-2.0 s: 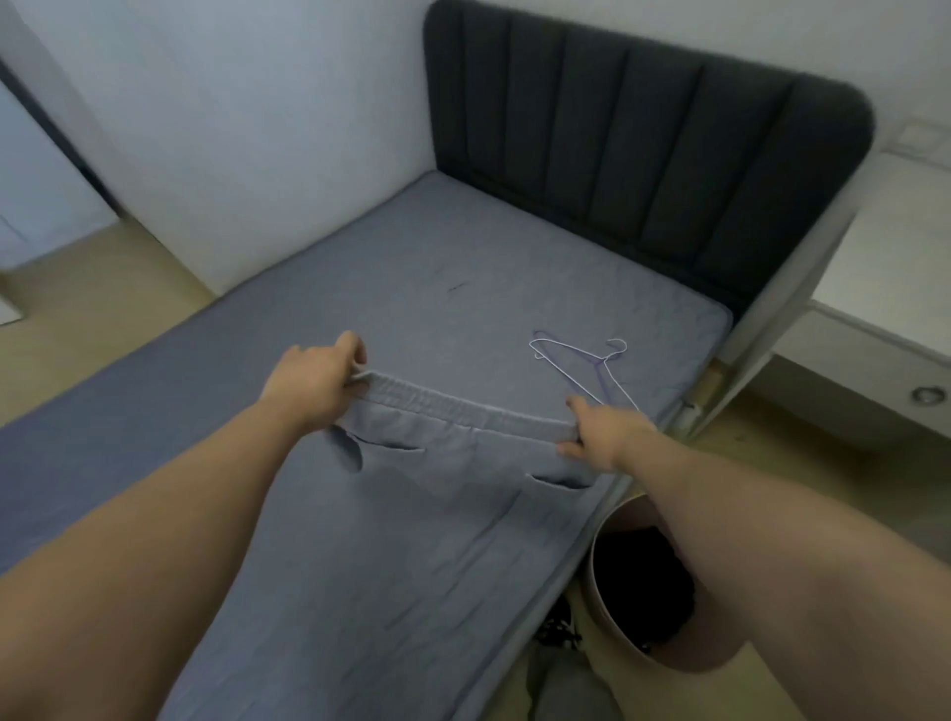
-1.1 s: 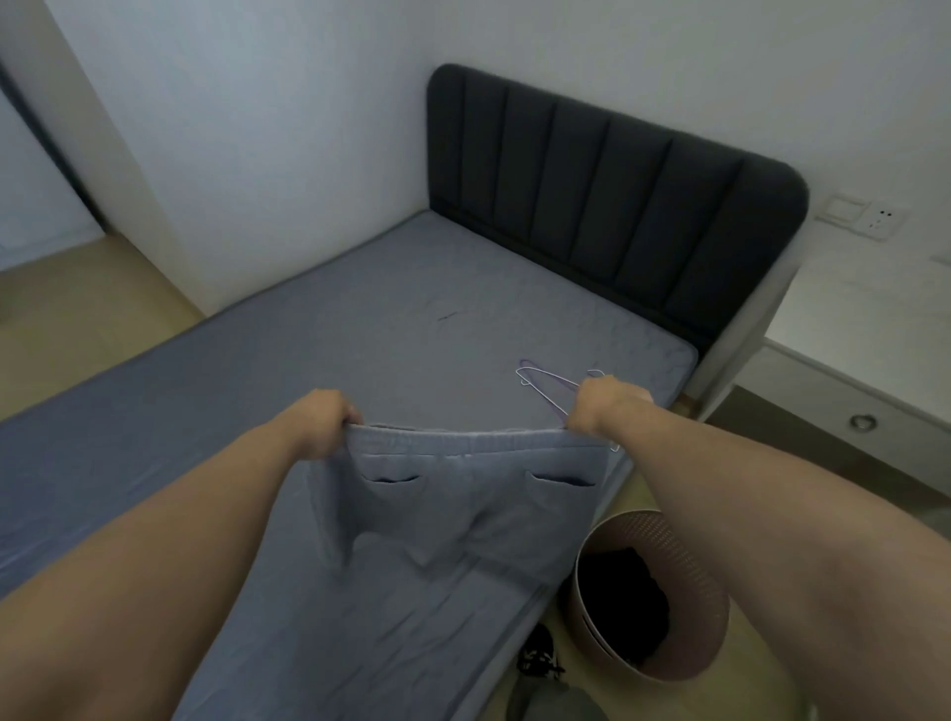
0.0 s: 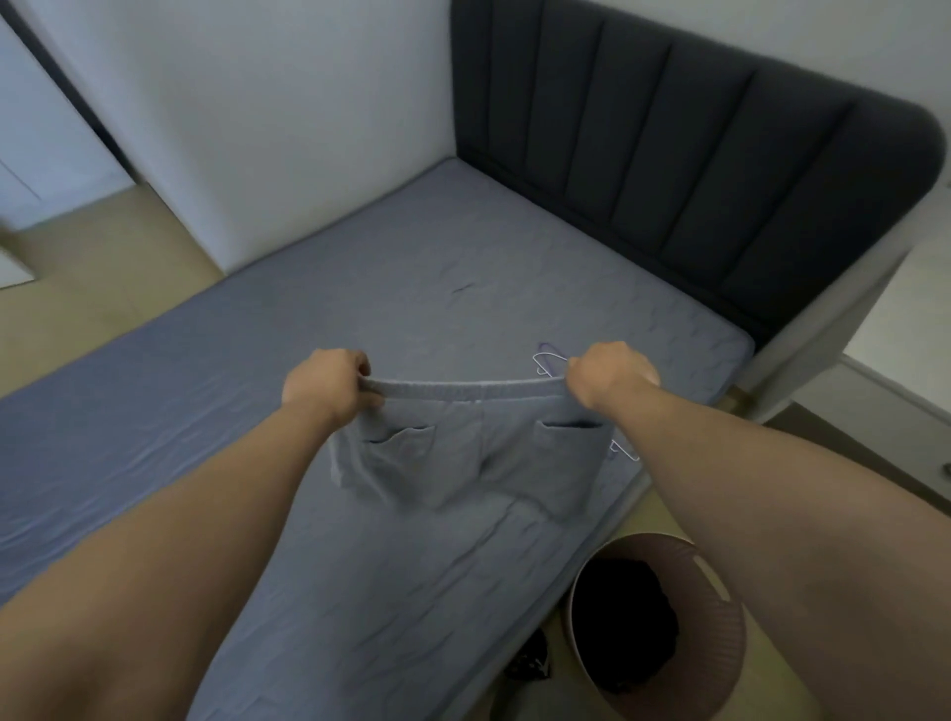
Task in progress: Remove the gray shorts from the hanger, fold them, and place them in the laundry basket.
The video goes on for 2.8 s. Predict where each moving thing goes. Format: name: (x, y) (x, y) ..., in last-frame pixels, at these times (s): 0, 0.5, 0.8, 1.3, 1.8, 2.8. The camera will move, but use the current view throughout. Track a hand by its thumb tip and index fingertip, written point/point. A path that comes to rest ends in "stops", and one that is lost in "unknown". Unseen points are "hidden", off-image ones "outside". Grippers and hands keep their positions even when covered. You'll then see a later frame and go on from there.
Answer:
gray shorts: (468, 446) (460, 408) (446, 501) (442, 534) (442, 526) (451, 525)
left hand: (379, 397)/(361, 379) (353, 433)/(357, 421) (365, 578)/(375, 554) (376, 645)/(375, 634) (443, 610)/(429, 588) (545, 584)/(527, 579)
right hand: (593, 359)/(593, 358) (563, 440)/(574, 419) (516, 567)/(526, 541) (508, 630)/(519, 624) (527, 618)/(534, 625) (532, 484)/(539, 487)

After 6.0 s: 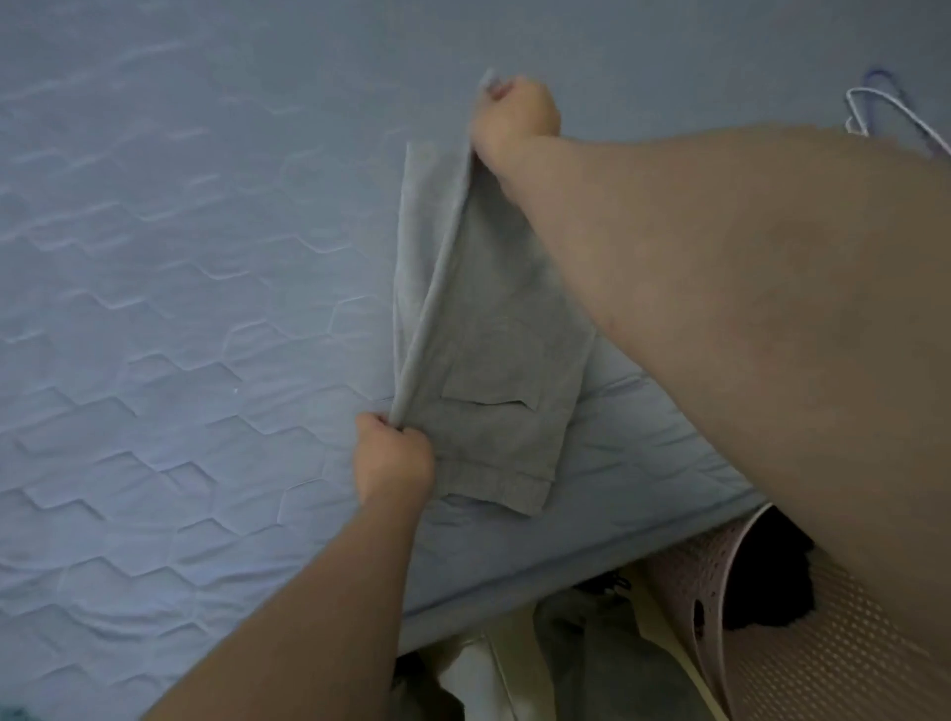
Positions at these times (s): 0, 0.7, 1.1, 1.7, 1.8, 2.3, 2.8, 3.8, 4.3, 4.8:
gray shorts: (483, 334) (499, 327) (473, 397) (457, 453) (462, 454) (463, 443) (457, 436) (460, 438) stops
left hand: (401, 436)/(392, 428) (426, 461)/(408, 457) (376, 512)/(376, 517) (374, 414)/(365, 400) (398, 356)/(390, 344) (429, 286)/(390, 277) (385, 264)/(382, 269) (396, 273)/(403, 262) (378, 265)/(391, 252) (394, 263)/(389, 246)
right hand: (482, 97)/(475, 117) (533, 417)/(543, 450) (500, 514)/(509, 543) (564, 457)/(590, 469) (592, 401)/(620, 413) (621, 300)/(621, 306) (570, 294)/(552, 277) (589, 308)/(565, 308) (594, 290)/(623, 295) (594, 298)/(617, 285)

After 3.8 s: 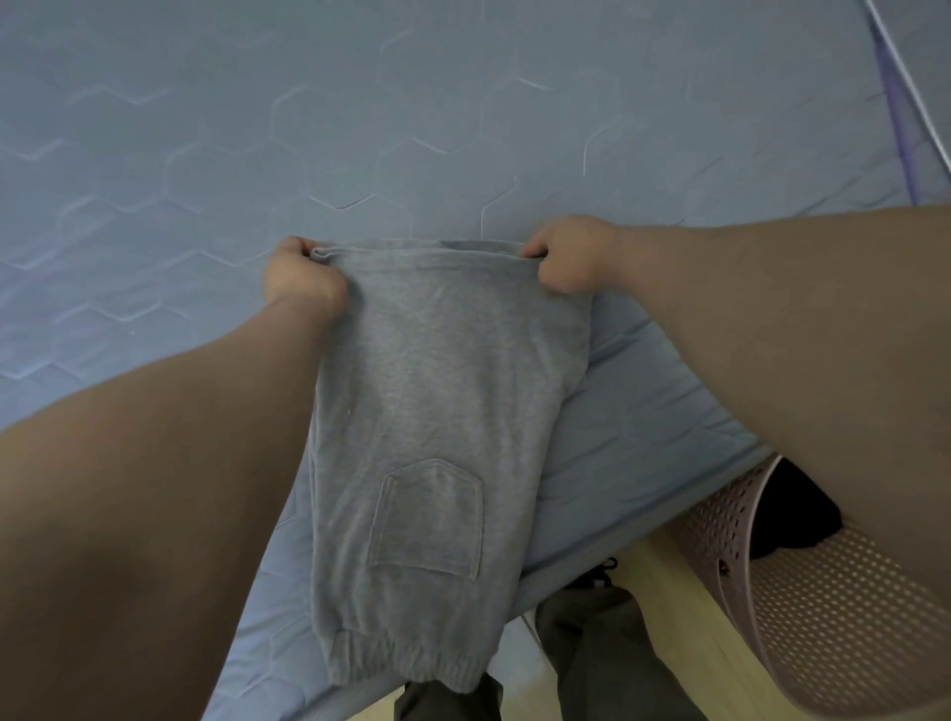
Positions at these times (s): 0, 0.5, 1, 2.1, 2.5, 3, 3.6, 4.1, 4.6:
gray shorts: (435, 446) (438, 438) (441, 433) (422, 603) (419, 601) (435, 567) (429, 574) (403, 404) (418, 426)
left hand: (324, 273)/(328, 259) (300, 268)/(311, 251) (319, 262)/(309, 241) (295, 667)/(266, 628) (307, 628)/(254, 607) (363, 484)/(370, 450) (396, 536)/(402, 456) (332, 370)/(335, 336) (339, 469)/(363, 434)
right hand: (553, 272)/(526, 275) (556, 248)/(593, 245) (559, 255)/(583, 234) (569, 697)/(559, 676) (554, 630)/(579, 600) (521, 467)/(526, 463) (457, 520)/(459, 449) (473, 379)/(471, 339) (491, 463)/(487, 439)

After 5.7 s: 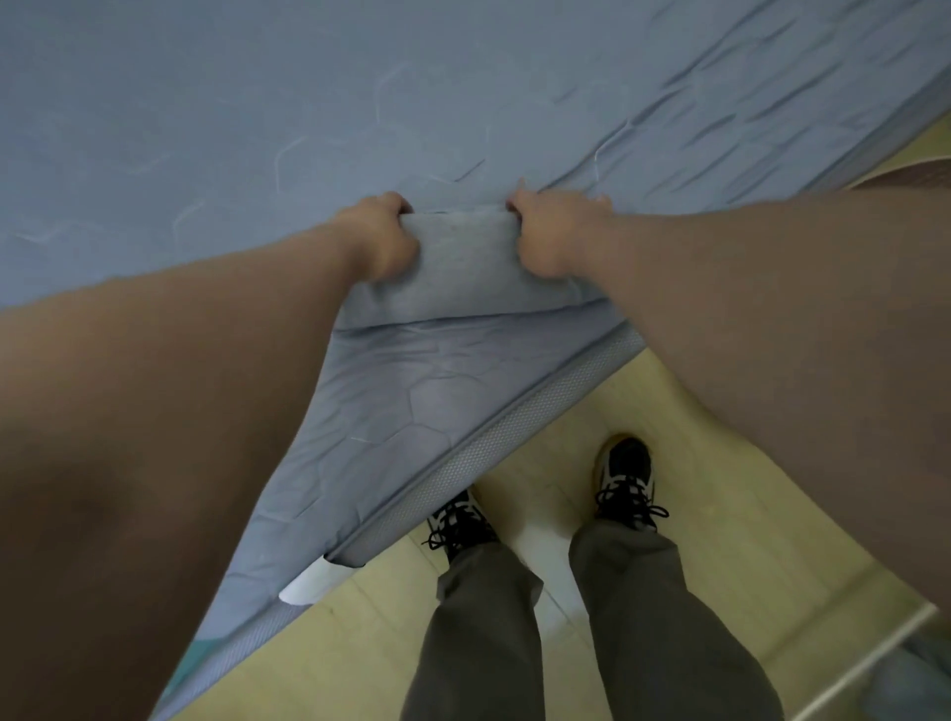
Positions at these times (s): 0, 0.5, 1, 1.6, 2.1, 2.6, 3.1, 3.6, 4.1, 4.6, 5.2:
gray shorts: (464, 268) (471, 311) outside (907, 331) (905, 298) (884, 301) (869, 304) (842, 306) (849, 307) stops
left hand: (406, 243)/(407, 216) (403, 324)/(416, 275) (873, 240)/(891, 181) (923, 283)/(906, 271) (888, 284)/(911, 278) (845, 298)/(896, 260) (849, 288)/(853, 287) (803, 296)/(854, 283) (797, 284)/(804, 283) (801, 281)/(812, 281) (814, 272)/(829, 266)
right hand: (532, 241)/(518, 210) (540, 305)/(532, 273) outside (950, 367)/outside (869, 349)/(890, 325) (880, 357)/(930, 320) (877, 334)/(883, 320) (816, 359)/(874, 316) (825, 378)/(828, 368) (824, 387)/(833, 372) (803, 376)/(828, 367)

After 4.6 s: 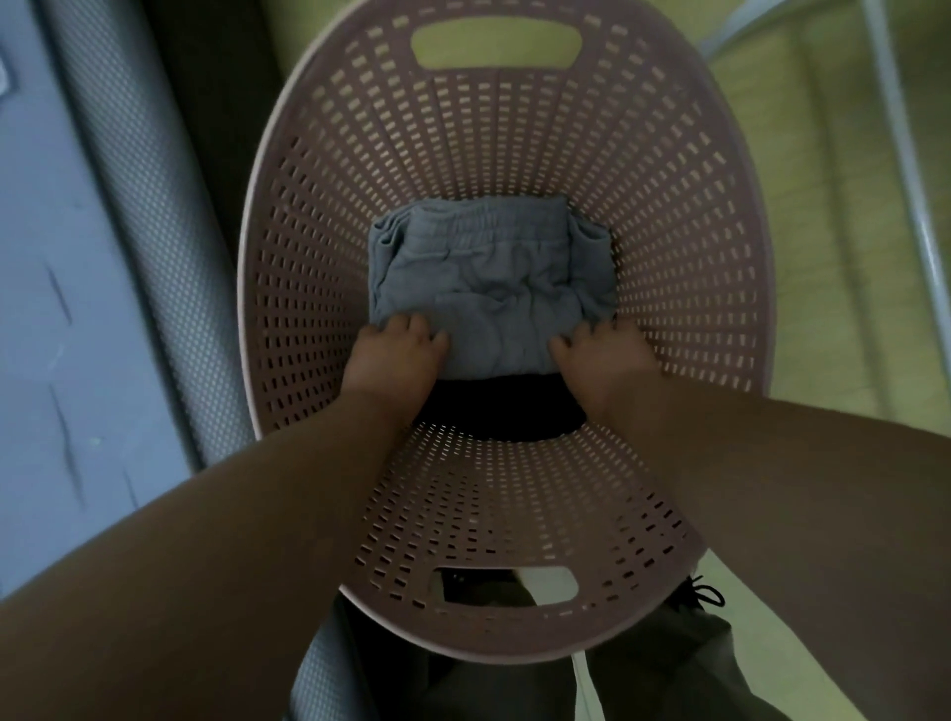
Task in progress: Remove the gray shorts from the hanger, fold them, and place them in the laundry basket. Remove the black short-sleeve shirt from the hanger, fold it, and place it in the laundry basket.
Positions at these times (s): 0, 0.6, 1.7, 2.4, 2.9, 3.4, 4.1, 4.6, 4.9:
gray shorts: (490, 285) (497, 290) (499, 333) (513, 343) stops
left hand: (424, 359)/(434, 331) (417, 347)/(420, 313) (476, 387)/(475, 286) unknown
right hand: (582, 371)/(570, 338) (560, 371)/(565, 327) (538, 383)/(520, 310) unknown

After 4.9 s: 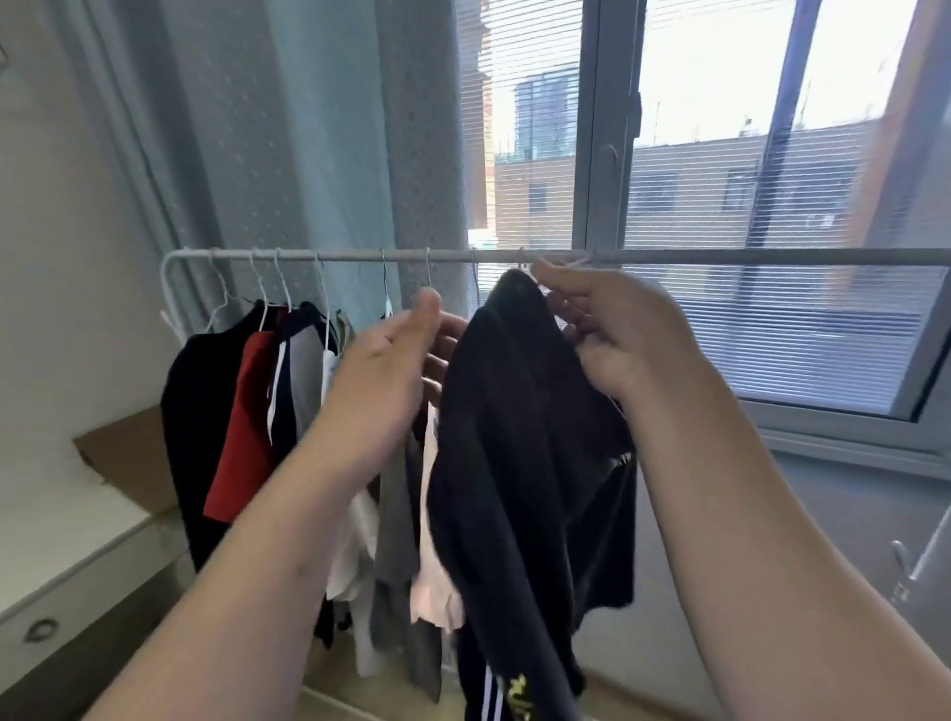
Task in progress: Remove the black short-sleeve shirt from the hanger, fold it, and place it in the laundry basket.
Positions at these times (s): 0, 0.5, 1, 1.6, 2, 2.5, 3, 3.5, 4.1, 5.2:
black shorts with yellow print: (528, 476) (325, 720) outside outside outside outside outside outside outside hidden
white wire hanger: (553, 271) (440, 497) (65, 609) outside outside outside outside outside outside hidden
left hand: (429, 290)/(477, 343) (229, 561)/(251, 559) outside outside outside unknown
right hand: (522, 271)/(547, 270) (321, 461)/(308, 474) (146, 556)/(125, 542) outside outside outside outside outside outside unknown

